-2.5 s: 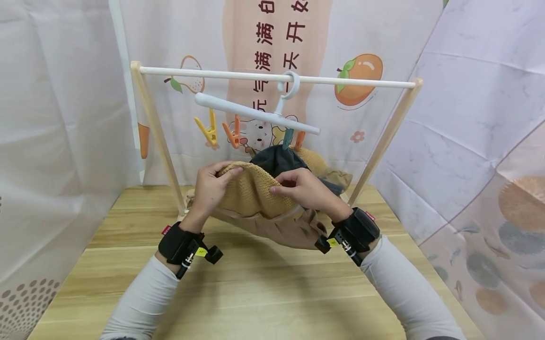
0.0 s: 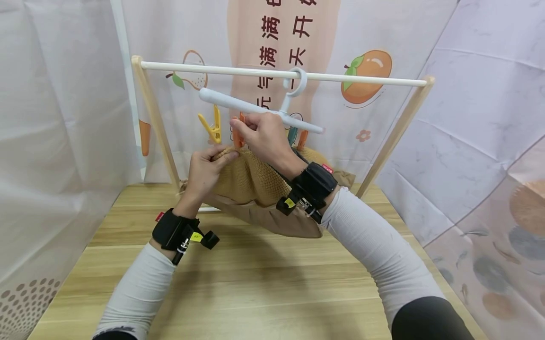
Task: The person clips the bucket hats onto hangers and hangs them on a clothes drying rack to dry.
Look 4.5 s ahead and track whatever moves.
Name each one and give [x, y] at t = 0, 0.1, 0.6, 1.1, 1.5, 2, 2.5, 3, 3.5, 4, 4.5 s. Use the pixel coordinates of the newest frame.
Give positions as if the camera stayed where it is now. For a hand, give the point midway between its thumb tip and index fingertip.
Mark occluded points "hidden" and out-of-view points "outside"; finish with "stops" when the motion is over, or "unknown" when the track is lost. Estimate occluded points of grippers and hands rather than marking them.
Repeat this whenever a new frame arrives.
pale blue clip hanger: [262, 112] [263, 113] [261, 115] [263, 116] [265, 117] [271, 118] stops
left hand: [241, 150] [240, 149] [234, 142] [234, 143] [235, 147] [233, 150] [229, 151] [225, 152] [229, 160] [232, 174] unknown
right hand: [240, 130] [240, 129] [239, 136] [240, 138] [241, 137] [251, 151] [260, 160] [272, 174] [276, 184] [281, 187] unknown

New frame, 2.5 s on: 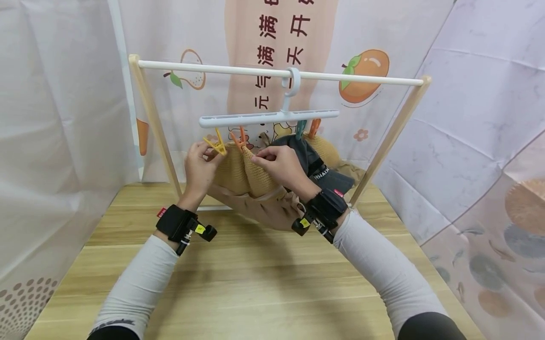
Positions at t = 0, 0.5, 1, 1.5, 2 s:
left hand: [226, 150] [223, 152] [226, 160] [230, 173] unknown
right hand: [258, 159] [270, 173] [273, 183] [279, 186] unknown

